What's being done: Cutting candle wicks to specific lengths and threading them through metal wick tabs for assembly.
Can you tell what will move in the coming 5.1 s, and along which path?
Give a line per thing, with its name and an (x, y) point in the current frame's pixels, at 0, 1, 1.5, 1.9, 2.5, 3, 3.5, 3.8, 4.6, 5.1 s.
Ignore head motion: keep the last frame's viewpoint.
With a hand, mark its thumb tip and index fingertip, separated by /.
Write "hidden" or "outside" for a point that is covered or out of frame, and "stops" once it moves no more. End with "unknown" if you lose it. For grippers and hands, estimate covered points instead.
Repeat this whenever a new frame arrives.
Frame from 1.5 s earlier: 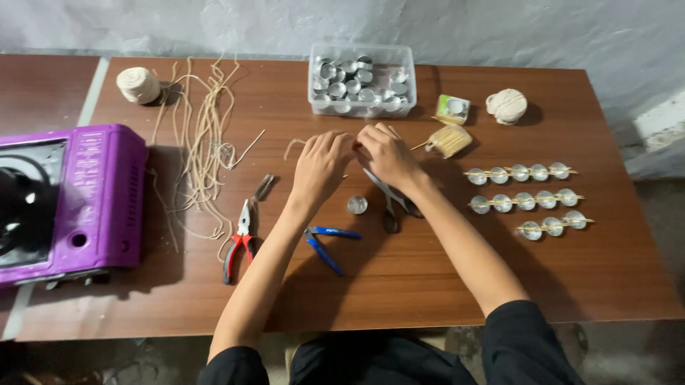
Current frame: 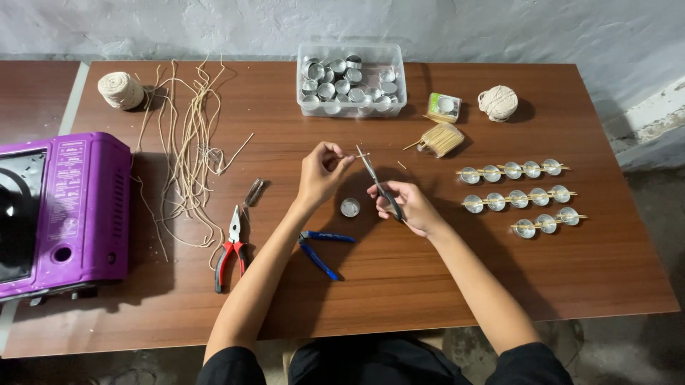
black-handled scissors: (380, 186) (367, 187) (370, 186) (372, 184) (407, 180) (396, 183) (389, 174) stops
long bent wick string: (349, 157) (348, 161) (350, 161) (337, 140) (328, 139) (318, 136) stops
short cut wick piece: hidden hidden hidden hidden (368, 179) (368, 179) (368, 179) (355, 186) stops
wooden wick-holder stick: hidden hidden hidden (326, 185) (326, 185) (328, 184) (332, 179) (335, 179) (347, 185) (349, 185)
left hand: (353, 160)/(341, 156) (353, 165)/(343, 159) (356, 165)/(344, 159) (342, 147)/(337, 139) (325, 160)/(323, 144) (329, 185)/(319, 182) (328, 172)/(329, 170) (325, 169)/(324, 163) (338, 180)/(335, 179) (342, 180)/(340, 181)
right hand: (374, 203)/(371, 191) (360, 201)/(363, 203) (363, 200)/(365, 203) (359, 203)/(364, 199) (405, 207)/(411, 185) (397, 210)/(407, 194) (368, 185)/(373, 182) (360, 191)/(361, 187) (357, 196)/(360, 192) (360, 191)/(362, 186)

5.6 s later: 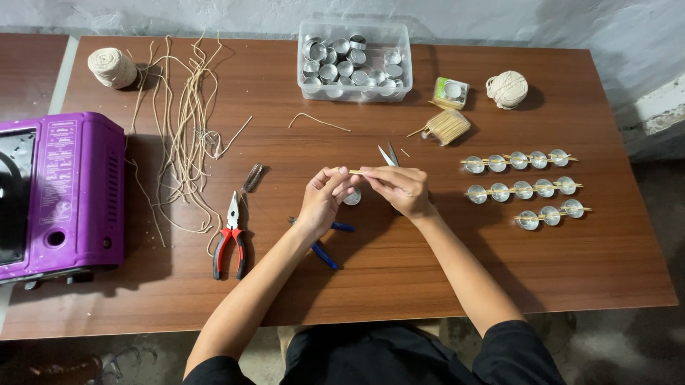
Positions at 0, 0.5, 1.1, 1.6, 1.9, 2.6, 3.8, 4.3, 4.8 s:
left hand: (347, 169)/(345, 173) (354, 176)/(351, 180) (354, 173)/(351, 177) (359, 177)/(350, 171) (359, 178)/(350, 169) (351, 173)/(347, 176) (353, 177)/(348, 178) (354, 178)/(351, 184) (357, 195)/(350, 189)

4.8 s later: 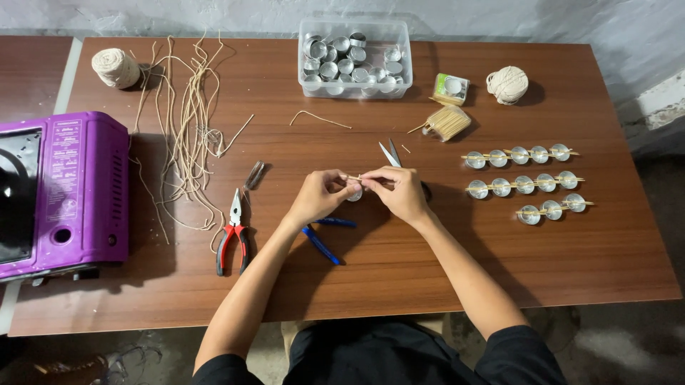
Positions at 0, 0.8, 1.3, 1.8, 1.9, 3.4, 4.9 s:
short cut wick piece: (359, 178) (358, 179) (357, 183) (352, 191) stops
left hand: (357, 191)/(350, 185) (352, 187)/(351, 183) (342, 181)/(341, 176) (341, 191)/(339, 181) (342, 193)/(340, 182) (336, 193)/(332, 183) (335, 197)/(330, 185)
right hand: (363, 181)/(360, 177) (362, 180)/(361, 177) (362, 184)/(361, 181) (359, 187)/(357, 185) (360, 187)/(358, 185) (363, 192)/(360, 189) (364, 196)/(361, 183)

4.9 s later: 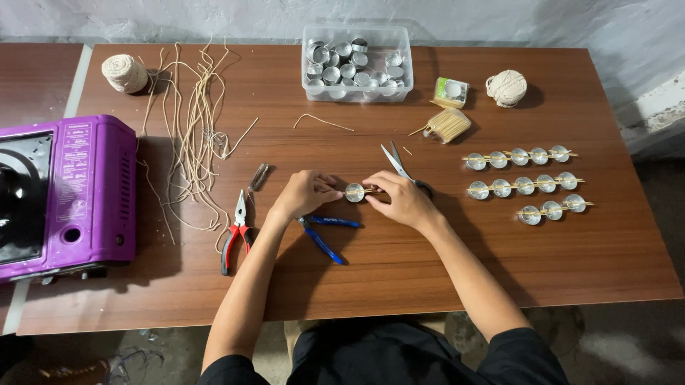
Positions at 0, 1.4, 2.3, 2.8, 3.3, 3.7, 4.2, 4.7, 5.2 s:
short cut wick piece: (354, 192) (477, 207) (503, 211) (504, 212) (503, 212) (503, 213) (505, 211) (508, 210) (511, 208)
wooden wick-holder stick: (361, 191) (478, 208) (504, 212) (505, 212) (506, 212) (505, 213) (507, 207) stops
metal tealight cup: (354, 192) (477, 207) (503, 211) (504, 212) (503, 212) (502, 214) (501, 213) (508, 208) (503, 213)
right hand: (367, 197)/(363, 184) (477, 223)/(479, 200) (503, 227)/(501, 204) (504, 228)/(504, 206) (505, 228)/(506, 201) (511, 225)/(517, 194) (497, 225)/(507, 205) (508, 224)/(520, 220) (519, 216)/(522, 214)

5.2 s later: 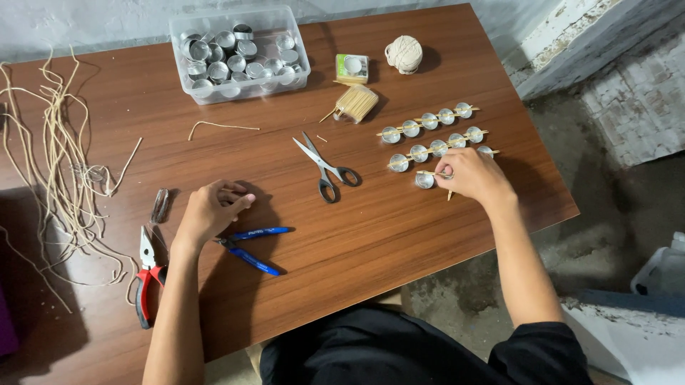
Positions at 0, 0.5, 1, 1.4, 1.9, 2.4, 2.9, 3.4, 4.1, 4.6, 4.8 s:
wooden wick-holder stick: (451, 191) (451, 191) (451, 191) (464, 184) (461, 181) (462, 174) (470, 169) (475, 161) (443, 177) (405, 194) (405, 194)
metal tealight cup: (243, 31) (243, 31) (243, 31) (243, 31) (243, 31) (243, 31) (243, 31) (243, 31) (243, 31) (277, 45) (279, 68)
left hand: (252, 200)/(244, 194) (252, 201)/(244, 194) (253, 199)/(244, 194) (256, 201)/(244, 195) (255, 199)/(243, 194) (264, 200)/(252, 190) (391, 207)/(387, 196) (391, 205)/(387, 195) (271, 198)/(264, 193) (271, 206)/(261, 203) (265, 205)/(254, 201)
right hand: (438, 179)/(441, 177) (433, 182)/(433, 182) (459, 178)/(453, 170) (466, 182)/(457, 176) (460, 183)/(462, 180) (462, 179)/(462, 176) (458, 178)/(458, 176) (461, 175)/(464, 171) (326, 82)/(328, 69) (284, 57)/(288, 59) (281, 70)/(285, 79)

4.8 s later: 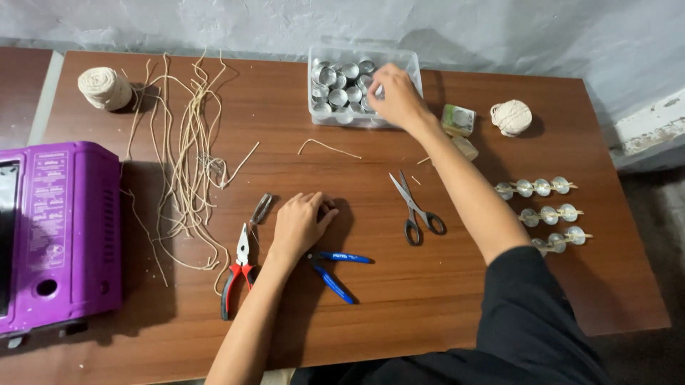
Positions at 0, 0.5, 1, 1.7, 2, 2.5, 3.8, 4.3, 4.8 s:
black-handled scissors: (413, 207) (413, 207) (393, 193) (396, 181) (385, 174) (371, 176) (377, 185) (384, 188) (381, 191)
long bent wick string: (329, 148) (329, 148) (329, 148) (333, 136) (348, 148) (345, 151) (341, 150) (334, 140) (324, 136)
metal tealight cup: (378, 91) (349, 208) stops
left hand: (334, 213)/(325, 208) (319, 205)/(311, 197) (314, 194)/(307, 181) (341, 140)/(339, 137) (356, 148)/(358, 146) (357, 151)/(357, 148) (349, 152)/(347, 150) (335, 154)/(329, 143) (328, 166)/(320, 161)
right hand: (373, 92)/(375, 101) (350, 222)/(346, 191) (395, 211)/(401, 191) (404, 208)/(400, 181) (374, 190)/(371, 176) (357, 188)/(361, 190) (366, 198)/(370, 202) (377, 194)/(369, 204) (367, 201)/(371, 202)

